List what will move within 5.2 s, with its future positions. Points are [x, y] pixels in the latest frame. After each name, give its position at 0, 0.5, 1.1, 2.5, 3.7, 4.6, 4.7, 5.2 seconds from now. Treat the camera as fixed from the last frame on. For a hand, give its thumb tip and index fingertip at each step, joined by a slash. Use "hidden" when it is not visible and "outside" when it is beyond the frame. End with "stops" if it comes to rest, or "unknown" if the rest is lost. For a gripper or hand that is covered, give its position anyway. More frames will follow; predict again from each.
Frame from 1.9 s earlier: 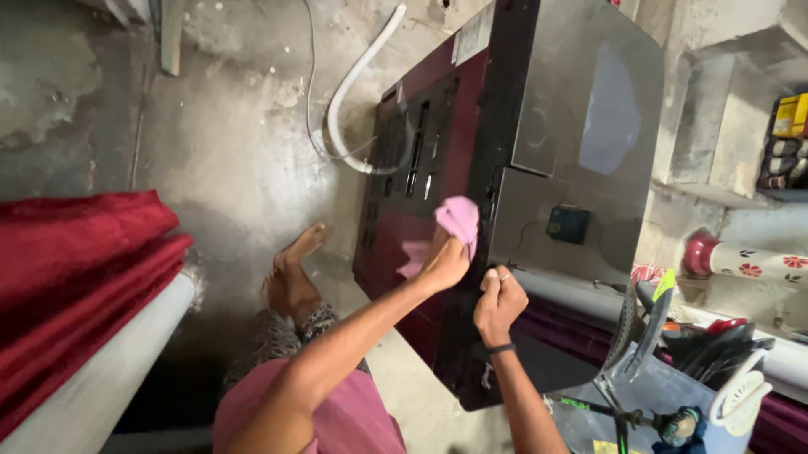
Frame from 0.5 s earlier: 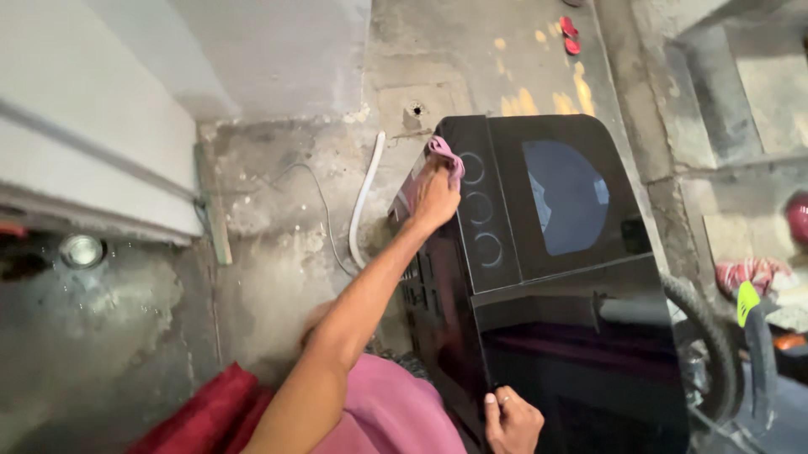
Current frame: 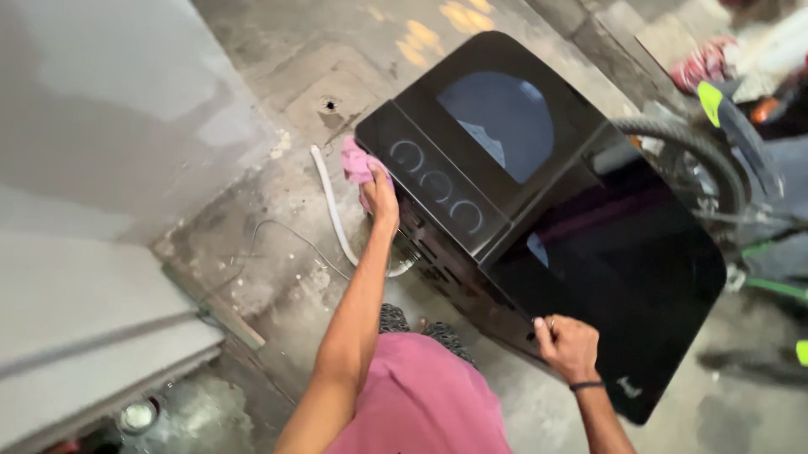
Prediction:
pink cloth: [360, 164] [430, 250] [530, 354] [578, 354] [533, 304] [640, 420] [644, 423] [652, 421]
black-topped washing machine: [537, 221] [537, 221] [537, 221] [537, 221] [537, 208] [542, 217] [544, 215] [553, 204]
left hand: [375, 163]/[387, 173] [450, 258]/[452, 261] [513, 374]/[527, 366] [491, 294]/[497, 296] [477, 309]/[489, 271] [519, 359]/[533, 322] [521, 357]/[531, 320] [557, 329]/[551, 335]
right hand: [536, 319]/[549, 337] [542, 310]/[547, 332] [543, 376]/[523, 351] [552, 350]/[565, 328] [500, 323]/[502, 289] [636, 449]/[649, 418] [639, 453]/[652, 420] outside/[656, 417]

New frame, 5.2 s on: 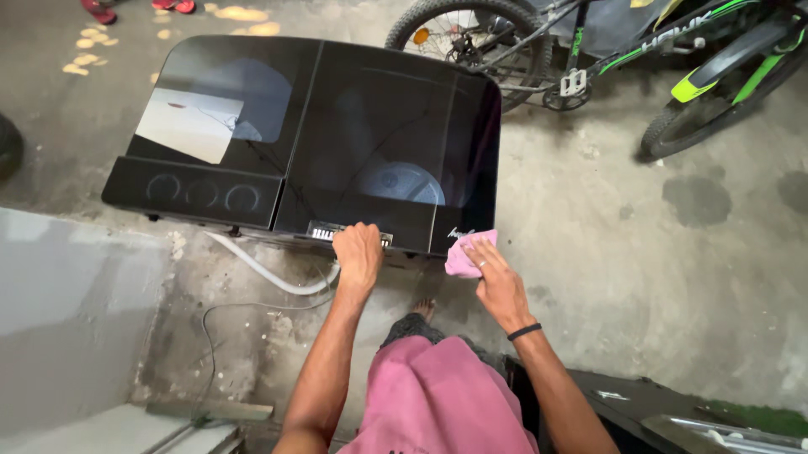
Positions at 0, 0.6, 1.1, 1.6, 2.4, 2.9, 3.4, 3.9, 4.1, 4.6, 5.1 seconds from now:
pink cloth: [468, 253] [480, 256] [541, 202] [606, 154] [619, 2] outside outside outside outside outside outside
black-topped washing machine: [309, 145] [311, 146] [340, 153] [265, 189] stops
left hand: [370, 238]/[371, 245] [397, 237]/[396, 242] [519, 236]/[508, 220] [603, 185]/[571, 152] [603, 16]/[586, 7] outside outside outside outside outside outside
right hand: [490, 278]/[465, 248] [502, 276]/[473, 252] [536, 204]/[529, 201] [625, 145]/[577, 151] [642, 24]/[615, 29] outside outside outside outside outside outside

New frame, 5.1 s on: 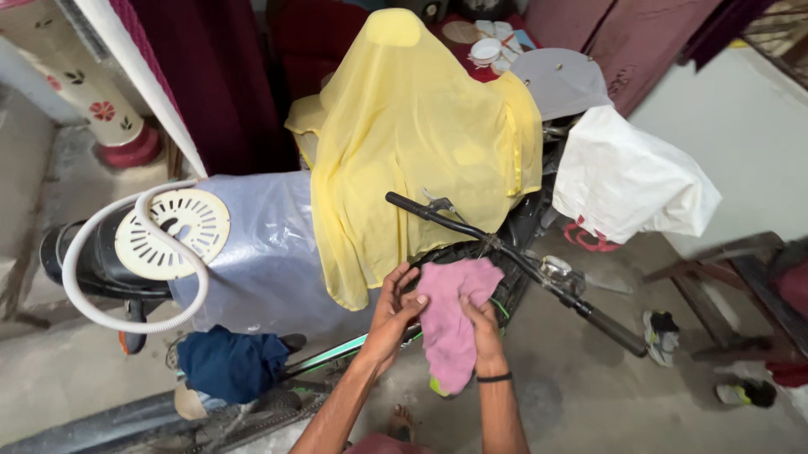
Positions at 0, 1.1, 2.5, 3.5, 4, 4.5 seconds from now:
pink cloth: [453, 315] [482, 268] hidden hidden hidden hidden
left hand: [423, 300]/[409, 264] [315, 317]/[313, 300] outside outside outside outside
right hand: [464, 297]/[453, 283] [427, 231]/[424, 229] outside outside outside outside

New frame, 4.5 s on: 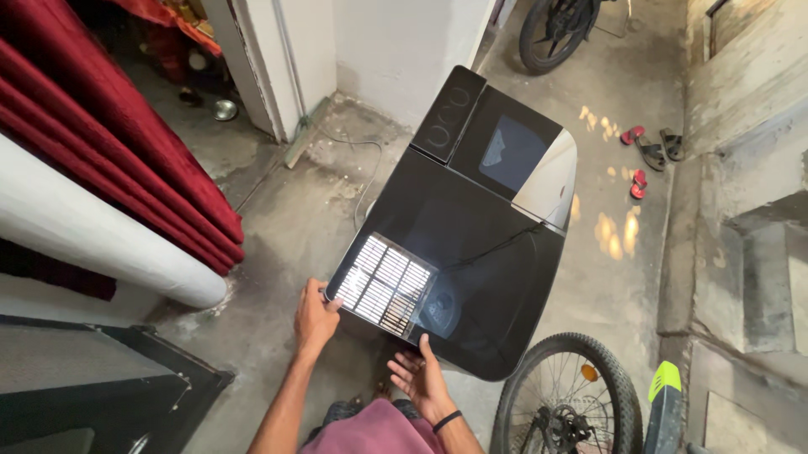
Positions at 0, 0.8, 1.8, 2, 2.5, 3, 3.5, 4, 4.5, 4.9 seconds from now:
black-topped washing machine: [460, 224] [457, 220] [460, 208] [455, 206] [458, 206] [429, 181] [416, 184] [419, 187] [408, 186] [400, 187]
left hand: [339, 301]/[323, 286] [339, 305]/[341, 262] [326, 308]/[341, 257] [331, 297]/[342, 247] [324, 306]/[351, 255] [279, 220]/[315, 180] [252, 174]/[283, 146] [259, 175]/[290, 152] [315, 203]/[311, 200] [417, 247]/[413, 241]
right hand: [426, 338]/[402, 352] [422, 338]/[398, 347] [426, 336]/[406, 337] [430, 332]/[406, 332] [438, 327]/[429, 328] [378, 274]/[357, 265] [335, 244]/[316, 238] [328, 242]/[299, 250] [334, 259]/[313, 262] [459, 287]/[445, 286]

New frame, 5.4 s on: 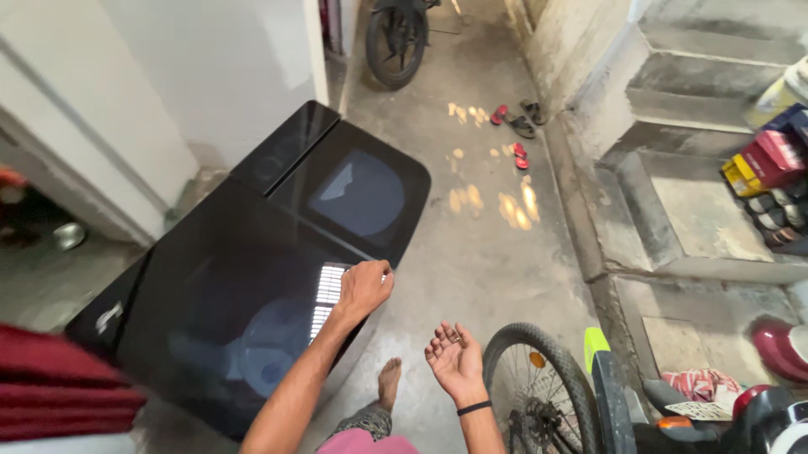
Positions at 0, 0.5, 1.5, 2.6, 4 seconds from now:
black-topped washing machine: [259, 271] [259, 271] [259, 271] [296, 247] [314, 192]
left hand: [389, 276]/[385, 275] [418, 191]/[414, 177] [398, 143]/[382, 148] [378, 118]/[378, 119] [361, 139]/[360, 136]
right hand: [458, 326]/[447, 328] [501, 232]/[491, 233] [485, 122]/[481, 124] [354, 138]/[355, 149] [350, 123]/[347, 126]

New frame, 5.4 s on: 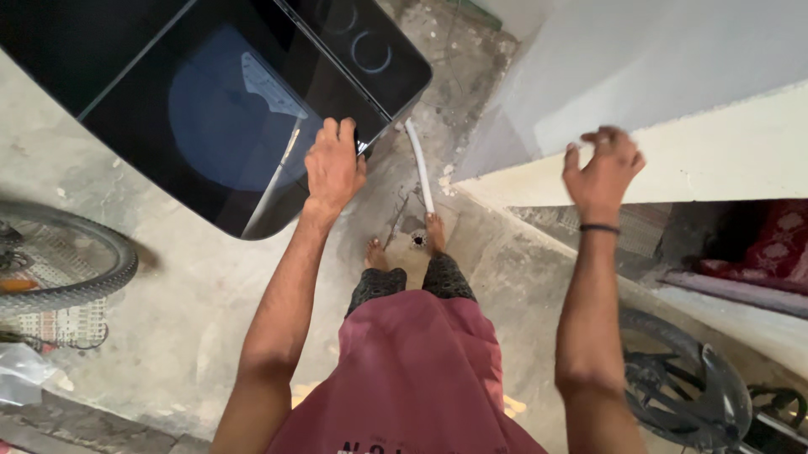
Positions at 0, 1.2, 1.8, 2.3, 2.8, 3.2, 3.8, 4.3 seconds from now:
black-topped washing machine: [177, 50] [177, 50] [177, 50] [177, 50] [177, 50] [177, 50] [195, 20] [191, 3]
left hand: [363, 160]/[352, 126] [363, 157]/[354, 128] [363, 157]/[354, 129] [362, 157]/[354, 128] [363, 155]/[353, 129] [363, 157]/[353, 130] [357, 170]/[347, 137] [369, 145]/[340, 141]
right hand: [575, 149]/[582, 145] [562, 162]/[577, 157] [558, 159]/[572, 157] [555, 153]/[570, 150] [538, 151]/[543, 151] [500, 148]/[502, 144] [417, 113]/[437, 65] [402, 103]/[425, 56]

